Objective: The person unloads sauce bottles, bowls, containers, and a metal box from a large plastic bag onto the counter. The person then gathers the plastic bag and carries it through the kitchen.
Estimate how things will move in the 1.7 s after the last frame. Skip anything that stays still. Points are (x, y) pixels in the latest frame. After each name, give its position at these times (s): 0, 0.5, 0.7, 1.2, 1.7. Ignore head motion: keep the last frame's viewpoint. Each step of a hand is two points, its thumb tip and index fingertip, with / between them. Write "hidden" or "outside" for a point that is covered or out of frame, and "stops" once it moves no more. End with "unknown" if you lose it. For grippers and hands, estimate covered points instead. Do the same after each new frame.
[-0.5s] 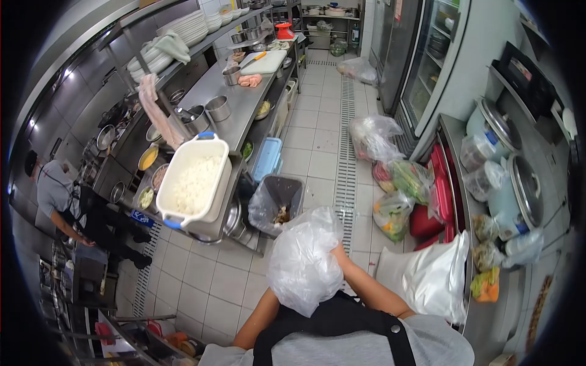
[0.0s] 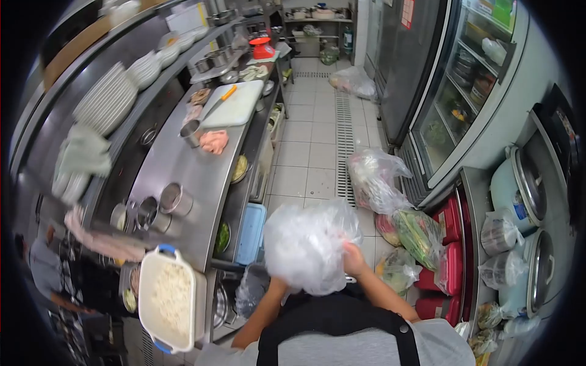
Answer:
large crumpled clear plastic bag: (311, 247) (360, 94) (352, 78) (317, 49) (313, 26)
left hand: (298, 265)/(283, 248) (361, 101)/(351, 81) (332, 74)/(322, 53) (316, 45)/(318, 40) (312, 28)/(312, 24)
right hand: (338, 246)/(324, 238) (370, 102)/(370, 98) (359, 77)/(356, 78) (316, 57)/(314, 60) (345, 64)/(351, 67)

